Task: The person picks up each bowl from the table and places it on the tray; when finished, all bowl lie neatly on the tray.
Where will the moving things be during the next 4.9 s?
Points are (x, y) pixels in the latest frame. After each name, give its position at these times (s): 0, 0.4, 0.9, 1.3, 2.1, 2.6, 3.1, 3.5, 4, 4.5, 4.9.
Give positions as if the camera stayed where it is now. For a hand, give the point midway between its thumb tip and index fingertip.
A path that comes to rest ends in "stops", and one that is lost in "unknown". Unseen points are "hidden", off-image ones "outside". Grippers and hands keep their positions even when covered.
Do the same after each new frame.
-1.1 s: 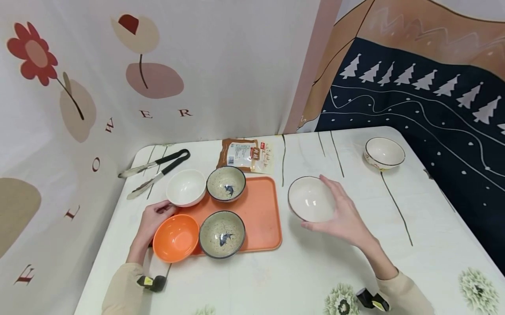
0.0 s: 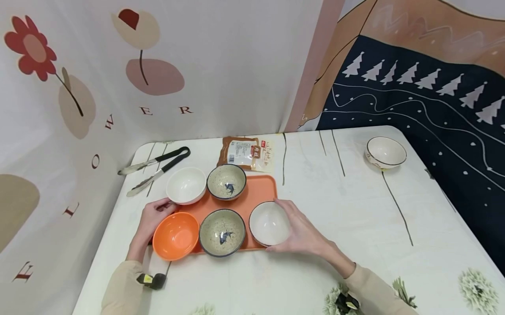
right hand: (264, 224) (261, 227) (261, 230) (269, 212) (323, 153) (369, 126) (389, 135) (391, 149) (385, 153) (384, 153) (376, 150)

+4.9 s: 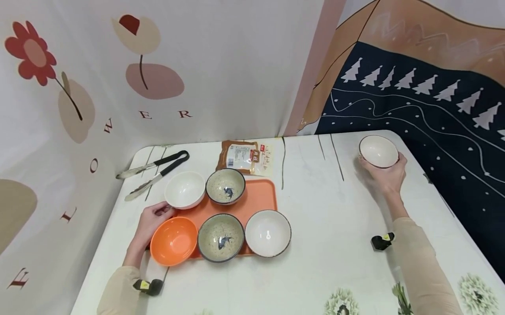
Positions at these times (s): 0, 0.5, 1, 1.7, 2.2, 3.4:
cream patterned bowl with dark rim: (379, 152) (353, 152) (323, 157) (285, 176) (267, 184) (265, 185)
right hand: (374, 154) (350, 154) (321, 160) (282, 178) (265, 185) (263, 187)

